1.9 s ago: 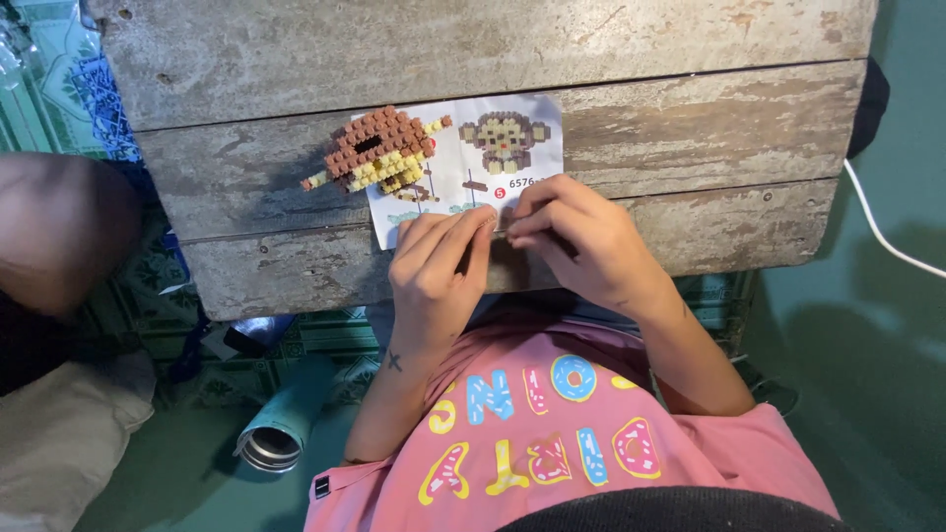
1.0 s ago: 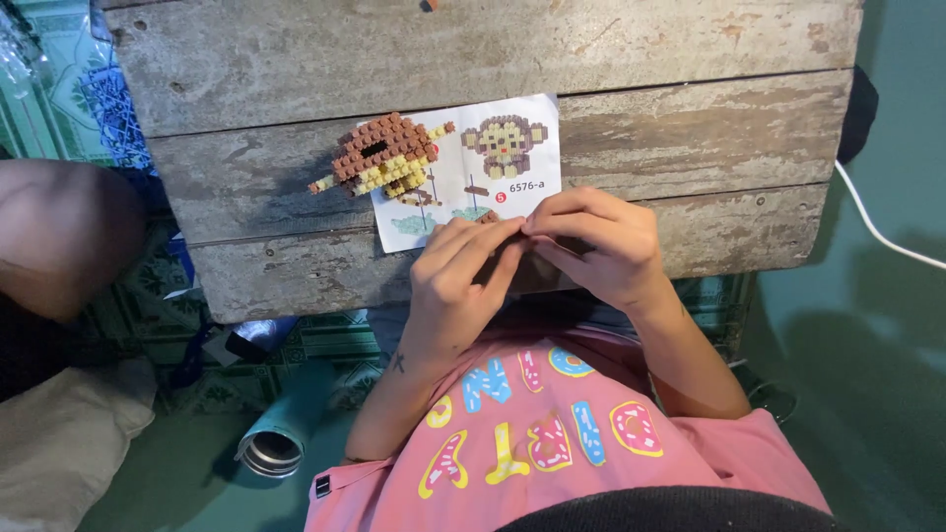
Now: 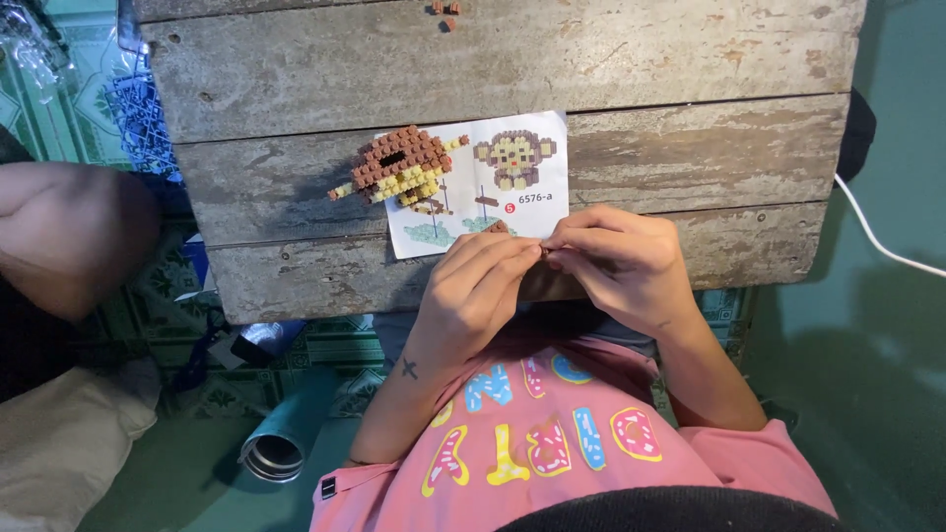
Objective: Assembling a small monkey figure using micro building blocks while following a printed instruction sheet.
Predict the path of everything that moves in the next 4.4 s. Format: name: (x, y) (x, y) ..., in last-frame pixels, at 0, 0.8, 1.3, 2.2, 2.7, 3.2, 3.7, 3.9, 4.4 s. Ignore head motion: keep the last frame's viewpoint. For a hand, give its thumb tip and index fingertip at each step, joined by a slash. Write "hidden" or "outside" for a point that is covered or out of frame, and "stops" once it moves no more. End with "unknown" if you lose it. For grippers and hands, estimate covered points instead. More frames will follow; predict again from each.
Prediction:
small brown brick: (544, 251) (553, 276) (550, 272) (550, 279) hidden hidden hidden hidden (454, 224)
left hand: (526, 253)/(543, 253) (543, 278)/(545, 281) (539, 276)/(542, 275) (545, 280)/(555, 272) (493, 246)/(480, 244) (463, 230)/(457, 224) (461, 231)/(456, 217) (478, 239)/(479, 233) (497, 237)/(498, 235)
right hand: (555, 241)/(552, 253) (557, 269)/(560, 276) (556, 260)/(559, 269) (592, 204)/(598, 205) (601, 131)/(605, 138) (474, 19)/(475, 14) (475, 39)/(486, 56) (529, 107)/(530, 115) (543, 215)/(541, 217)

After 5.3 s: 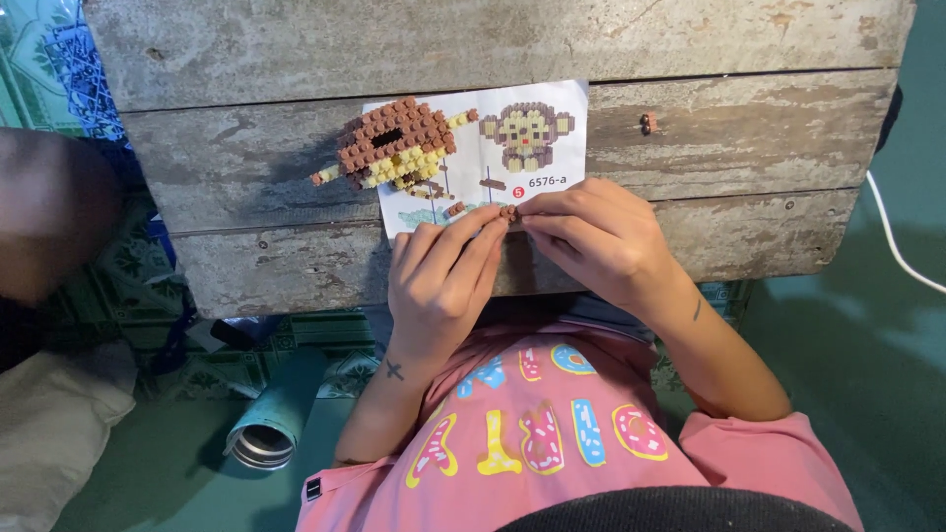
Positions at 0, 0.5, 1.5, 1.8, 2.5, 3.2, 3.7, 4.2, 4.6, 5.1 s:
small brown brick: (455, 208) (455, 208) (455, 208) (455, 208) (455, 208) (455, 208) (455, 208) (455, 208) (454, 208) (529, 164)
small brown brick: (647, 123) (647, 123) (647, 123) (647, 123) (584, 172) (528, 216) (529, 215) (525, 217) (532, 219) (540, 221)
left hand: (500, 224)/(504, 220) (502, 227)/(504, 221) (504, 227)/(507, 221) (503, 225)/(506, 222) (502, 220)/(507, 219) (502, 221)/(506, 218) (501, 222)/(504, 218) (503, 222)/(507, 218) (513, 251)/(510, 240) (505, 236)/(507, 230)
right hand: (529, 212)/(527, 220) (528, 214)/(530, 223) (525, 220)/(528, 226) (604, 168)/(597, 171) (556, 225)/(543, 229) (543, 211)/(540, 219) (546, 209)/(542, 218) (540, 218)/(548, 225) (471, 204)/(470, 214) (548, 168)/(542, 160)

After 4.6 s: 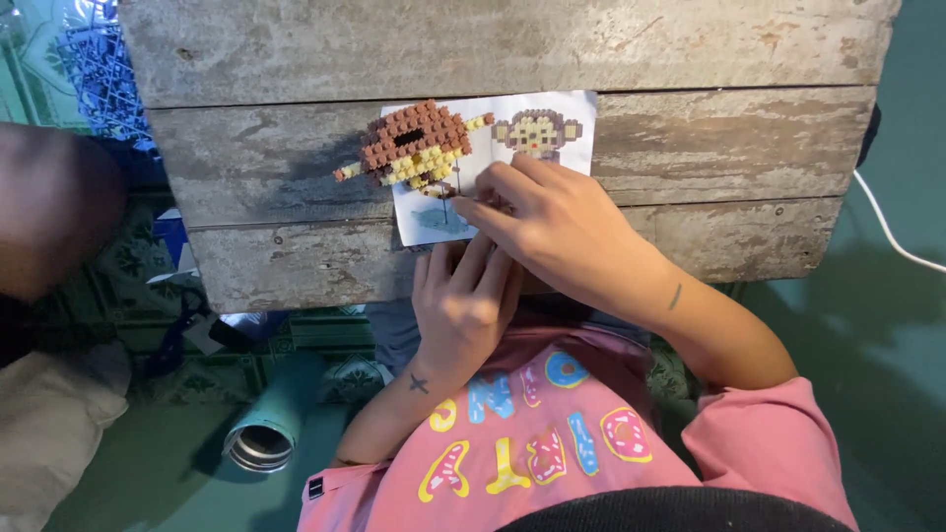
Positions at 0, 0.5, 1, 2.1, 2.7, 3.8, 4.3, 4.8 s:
small brown brick: (463, 205) (534, 165) (545, 198) (533, 199) (533, 200) (530, 202) hidden hidden
left hand: (518, 249)/(515, 238) (511, 233)/(513, 227) (521, 214)/(522, 209) (520, 215)/(522, 207) (520, 214)/(522, 208) (515, 216)/(517, 210) (513, 211)/(518, 210) (509, 218)/(516, 211)
right hand: (480, 201)/(479, 210) (553, 169)/(547, 161) (561, 201)/(556, 200) (555, 198)/(545, 202) (552, 202)/(550, 205) (557, 202)/(559, 212) (532, 194)/(543, 182) (533, 220)/(541, 191)

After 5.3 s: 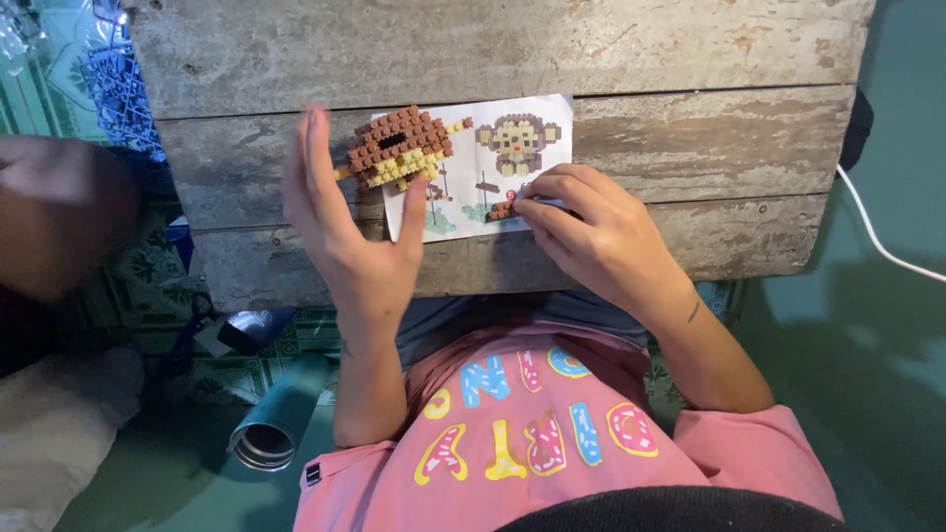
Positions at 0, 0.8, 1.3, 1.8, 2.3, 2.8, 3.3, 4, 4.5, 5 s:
brown and yellow block monkey figure: (399, 148) (448, 160) (448, 161) (449, 160) (449, 159) (476, 166) stops
brown studded block plate: (503, 211) (512, 209) (512, 209) (515, 209) (515, 207) (543, 216) (476, 145) stops
left hand: (419, 172)/(321, 125) (458, 184)/(421, 143) (458, 184)/(421, 143) (459, 185)/(421, 142) (458, 184)/(423, 141) (480, 195)/(447, 147) (480, 196)/(437, 146) (482, 197)/(462, 171) stops
right hand: (529, 208)/(520, 204) (545, 214)/(532, 206) (542, 215)/(532, 206) (550, 215)/(522, 213) (542, 219)/(519, 207) (570, 223)/(547, 224) (511, 173)/(496, 170) (520, 178)/(490, 168) stops

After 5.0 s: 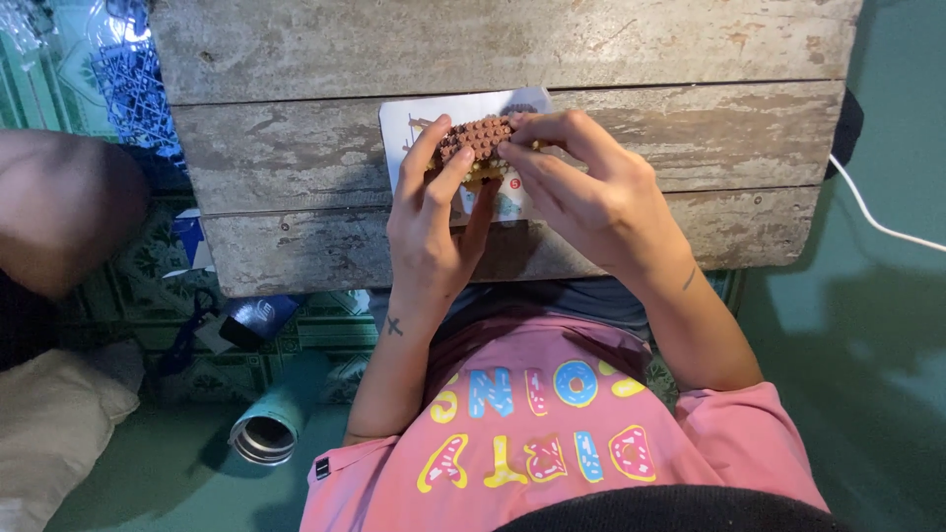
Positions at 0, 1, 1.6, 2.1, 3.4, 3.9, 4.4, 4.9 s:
brown studded block plate: (482, 133) (481, 133) (480, 135) (477, 127) (480, 128) (483, 117) stops
left hand: (487, 181)/(468, 156) (493, 179)/(472, 153) (493, 180)/(469, 149) (488, 178)/(472, 148) (487, 171)/(412, 112) (477, 168)/(435, 118) (481, 172)/(465, 120) (486, 181)/(434, 111)
right hand: (527, 160)/(504, 151) (521, 153)/(508, 152) (525, 160)/(505, 145) (534, 158)/(499, 151) (522, 158)/(517, 109) (525, 156)/(524, 93) (505, 172)/(504, 113) (514, 149)/(515, 104)

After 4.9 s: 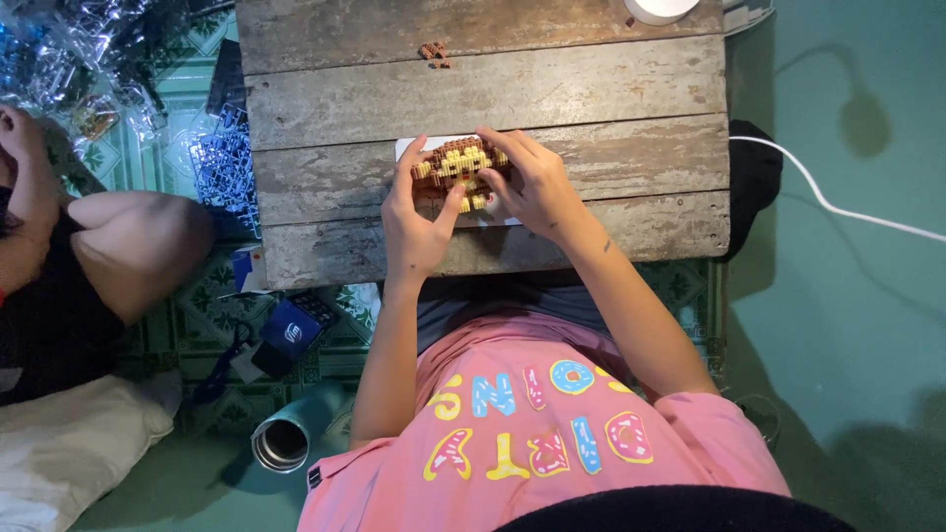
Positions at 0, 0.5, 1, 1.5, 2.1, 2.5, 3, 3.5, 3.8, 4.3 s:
brown and yellow block monkey figure: (460, 167) (461, 170) (469, 174) (468, 173) (360, 170) (359, 173) (439, 192) (503, 195) (514, 193) (514, 193)
brown studded block plate: (458, 143) (461, 153) (469, 156) (468, 156) (337, 153) (334, 159) (439, 179) (503, 183) (515, 181) (515, 181)
left hand: (460, 186)/(421, 137) (458, 193)/(423, 146) (476, 194)/(461, 166) (464, 185)/(455, 155) (361, 189)/(329, 178) (360, 193)/(333, 175) (442, 207)/(404, 190) (479, 216)/(472, 174) (420, 202)/(413, 162) (397, 191)/(406, 186)
right hand: (481, 167)/(477, 132) (477, 180)/(474, 136) (479, 188)/(472, 142) (475, 185)/(471, 132) (484, 187)/(489, 168) (481, 191)/(489, 169) (500, 183)/(494, 174) (509, 135)/(496, 130) stops

